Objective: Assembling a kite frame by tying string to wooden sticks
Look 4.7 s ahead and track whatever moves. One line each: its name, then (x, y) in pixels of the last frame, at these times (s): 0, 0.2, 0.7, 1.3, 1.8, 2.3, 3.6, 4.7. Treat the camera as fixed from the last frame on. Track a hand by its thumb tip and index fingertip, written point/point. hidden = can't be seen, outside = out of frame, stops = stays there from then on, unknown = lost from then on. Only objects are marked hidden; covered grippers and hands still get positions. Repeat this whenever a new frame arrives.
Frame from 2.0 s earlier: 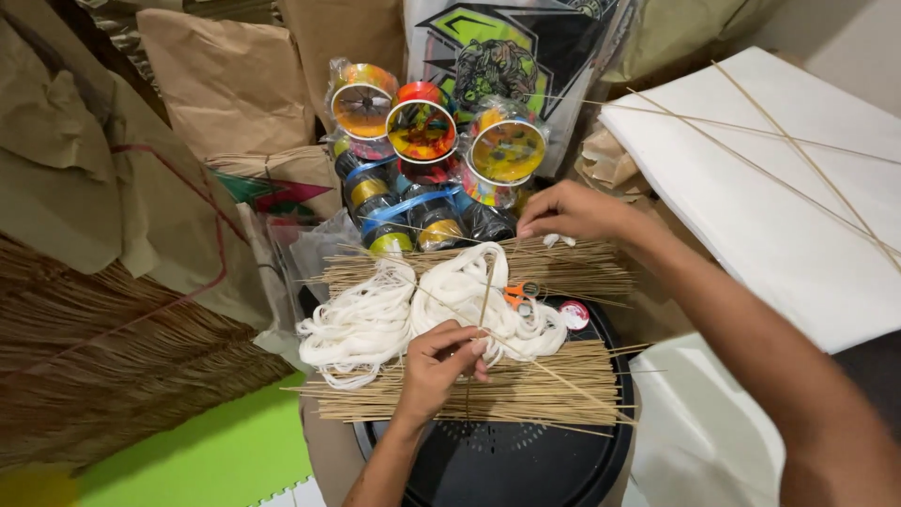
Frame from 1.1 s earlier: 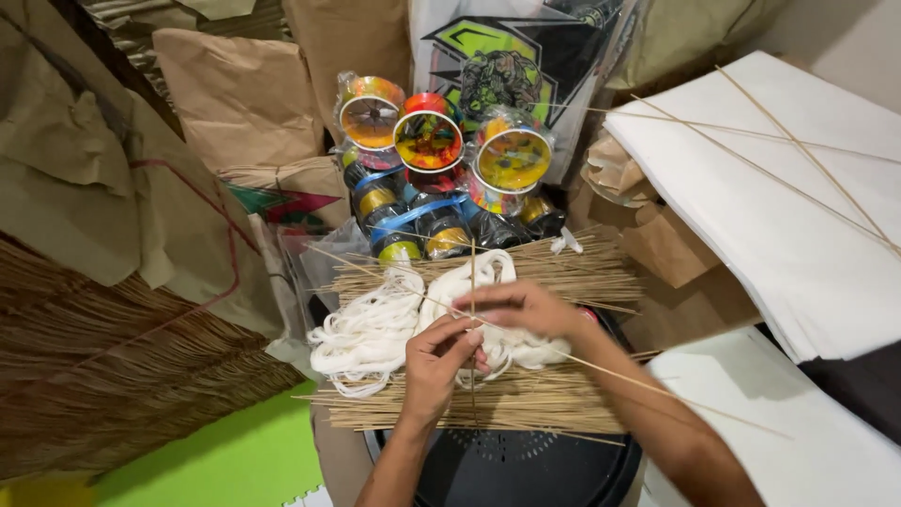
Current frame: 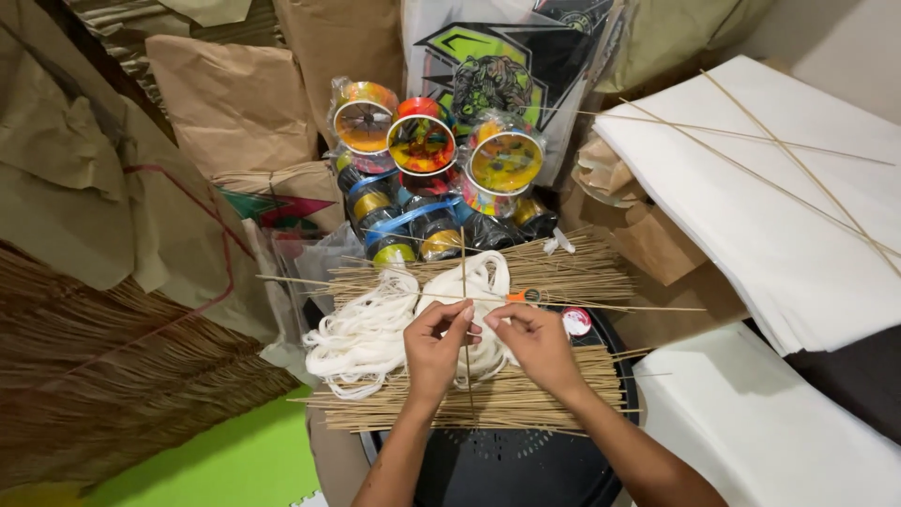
crossed wooden stick kite frame with tying string: (466, 299) (473, 306) (500, 343) (469, 320) (469, 314) (463, 296) (464, 321) (456, 284)
left hand: (470, 310)/(470, 300) (475, 314)/(474, 305) (504, 350)/(507, 348) (474, 336)/(480, 328) (474, 326)/(476, 318) (468, 307)/(467, 299) (474, 336)/(478, 333) (464, 295)/(463, 289)
right hand: (491, 327)/(484, 319) (490, 337)/(473, 332) (492, 260)/(484, 259) (547, 267)/(541, 261) (482, 308)/(477, 310) (480, 310)/(471, 306) (528, 270)/(542, 287) (490, 293)/(485, 288)

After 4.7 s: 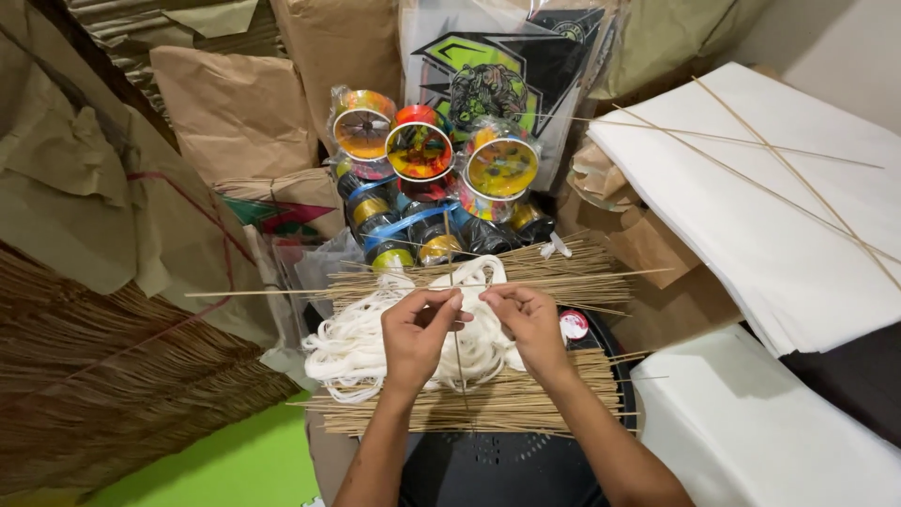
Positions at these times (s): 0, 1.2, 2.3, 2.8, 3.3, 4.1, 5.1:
crossed wooden stick kite frame with tying string: (453, 287) (433, 333) (445, 312) (457, 297) (460, 291) (435, 257) (486, 317)
left hand: (461, 298)/(460, 292) (446, 349)/(441, 344) (454, 326)/(457, 317) (468, 311)/(469, 303) (472, 301)/(473, 294) (447, 272)/(445, 266) (494, 329)/(493, 322)
right hand: (487, 297)/(482, 292) (515, 285)/(508, 294) (463, 283)/(424, 255) (459, 286)/(451, 287) (478, 314)/(481, 316) (487, 306)/(476, 309) (514, 318)/(513, 306)

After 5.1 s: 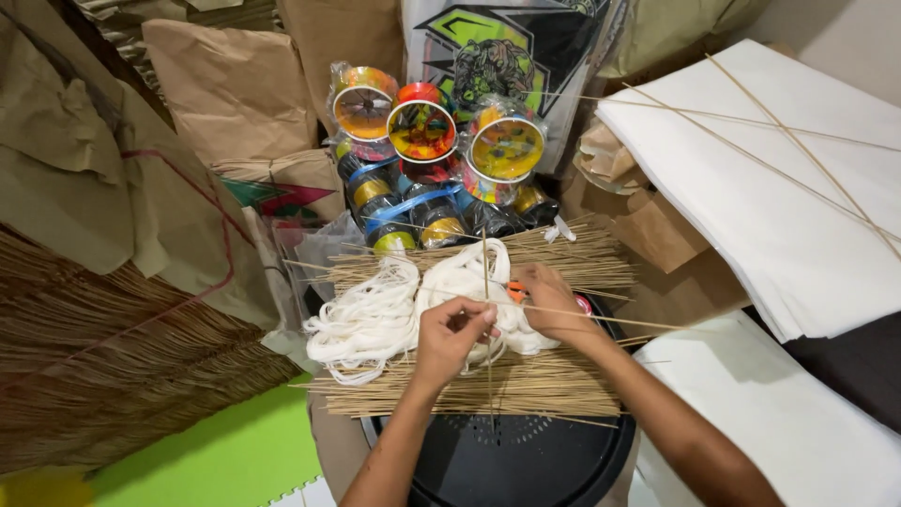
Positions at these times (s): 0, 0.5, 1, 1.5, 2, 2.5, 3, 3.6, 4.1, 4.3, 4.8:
crossed wooden stick kite frame with tying string: (487, 303) (482, 305) (481, 300) (497, 333) (483, 331) (476, 322) (474, 307) (501, 342) (469, 326) (475, 316) (471, 302)
left hand: (495, 315)/(494, 307) (489, 315)/(489, 308) (484, 307)/(483, 302) (505, 344)/(503, 338) (492, 343)/(490, 338) (486, 334)/(484, 329) (479, 316)/(479, 313) (507, 355)/(506, 353) (477, 338)/(479, 336) (485, 328)/(484, 324) (478, 316)/(477, 307)
right hand: (515, 304)/(514, 291) (495, 307)/(489, 310) (511, 334)/(502, 332) (497, 235)/(492, 233) (562, 195)/(571, 204) (487, 316)/(452, 299) (491, 329)/(472, 323) (499, 239)/(489, 237) (585, 252)/(583, 258) (506, 279)/(484, 237) (497, 298)/(490, 288)

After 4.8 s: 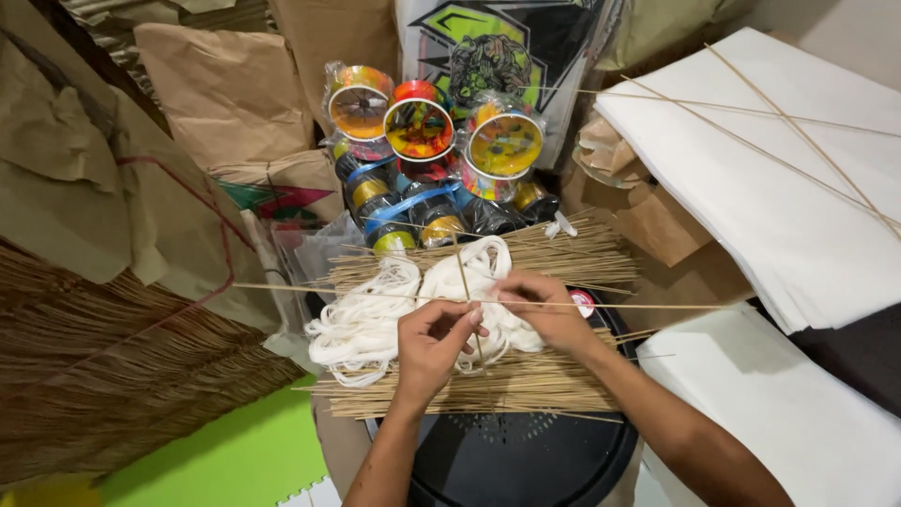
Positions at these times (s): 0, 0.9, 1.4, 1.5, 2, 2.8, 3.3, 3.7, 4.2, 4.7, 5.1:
crossed wooden stick kite frame with tying string: (470, 301) (473, 303) (475, 304) (476, 304) (477, 300) (504, 331) (466, 330) (465, 318) (464, 302) (489, 316) (495, 330)
left hand: (478, 315)/(476, 306) (485, 317)/(481, 309) (486, 317)/(486, 309) (485, 317)/(485, 308) (485, 313)/(485, 306) (510, 344)/(511, 336) (477, 344)/(474, 336) (479, 333)/(477, 325) (476, 317)/(472, 309) (497, 323)/(496, 321) (504, 340)/(503, 337)
right hand: (497, 297)/(489, 286) (510, 265)/(496, 264) (482, 300)/(476, 298) (483, 295)/(481, 297) (494, 288)/(487, 299) (487, 253)/(484, 261) (530, 249)/(526, 253) (504, 249)/(460, 218) (482, 287)/(471, 285) (507, 299)/(504, 312) (512, 208)/(501, 207)

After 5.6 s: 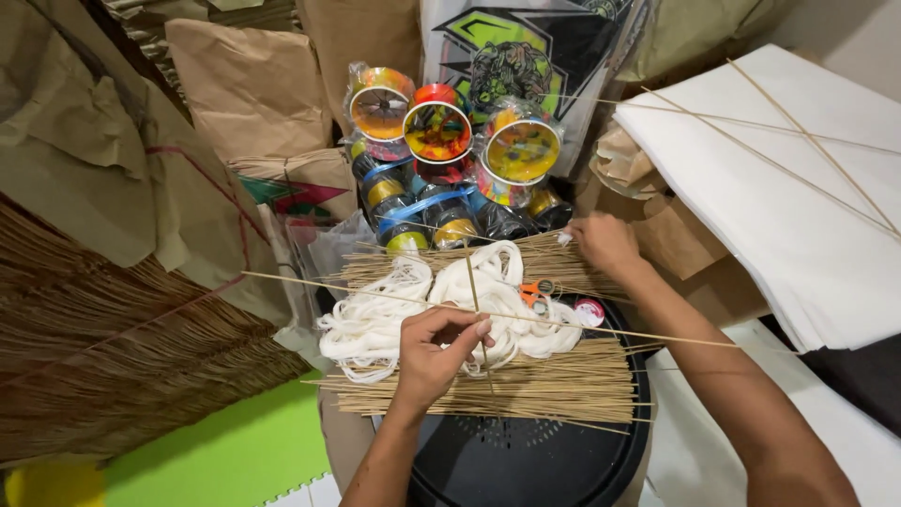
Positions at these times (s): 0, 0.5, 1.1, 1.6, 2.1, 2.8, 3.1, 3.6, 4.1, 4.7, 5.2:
crossed wooden stick kite frame with tying string: (479, 313) (480, 307) (475, 290) (480, 290) (481, 290) (481, 287) (483, 285) (495, 288) (499, 302) stops
left hand: (489, 326)/(488, 321) (488, 319)/(487, 310) (483, 303)/(480, 296) (490, 304)/(487, 296) (489, 304)/(489, 298) (488, 300)/(487, 296) (491, 298)/(490, 292) (503, 301)/(501, 294) (502, 314)/(502, 307) (508, 311)/(508, 311) (507, 314)/(507, 315)
right hand: (566, 234)/(567, 235) (490, 300)/(458, 271) (513, 290)/(502, 272) (501, 299)/(489, 299) (492, 303)/(475, 280) (502, 296)/(494, 291) (504, 297)/(496, 292) (516, 298)/(506, 294) (517, 318)/(511, 313) stops

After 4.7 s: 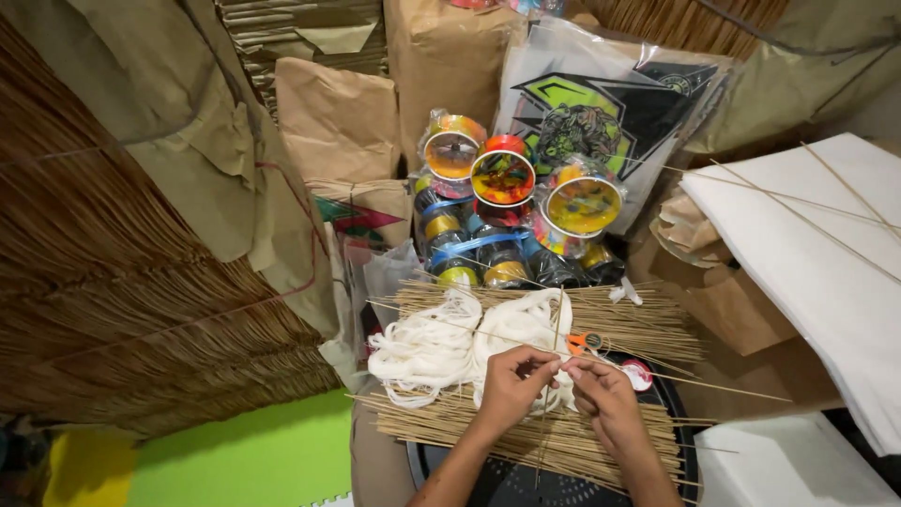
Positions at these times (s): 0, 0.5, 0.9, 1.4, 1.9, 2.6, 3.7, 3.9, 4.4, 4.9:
crossed wooden stick kite frame with tying string: (553, 353) (553, 356) (554, 356) (555, 355) (556, 356) (557, 357) (558, 361) (558, 366) (563, 378) (558, 372)
left hand: (560, 363)/(560, 363) (559, 365)/(558, 367) (560, 365)/(560, 365) (561, 365)/(560, 365) (562, 366)/(562, 367) (562, 364)/(562, 367) (559, 370)/(560, 367) (558, 375)/(559, 370) (567, 386)/(570, 390) (561, 380)/(561, 383)
right hand: (572, 372)/(564, 366) (571, 374)/(562, 368) (571, 373)/(563, 368) (572, 373)/(563, 368) (573, 375)/(564, 370) (574, 375)/(566, 370) (601, 345)/(606, 343) (588, 282)/(587, 281) (637, 128)/(642, 133) (628, 116)/(636, 122)

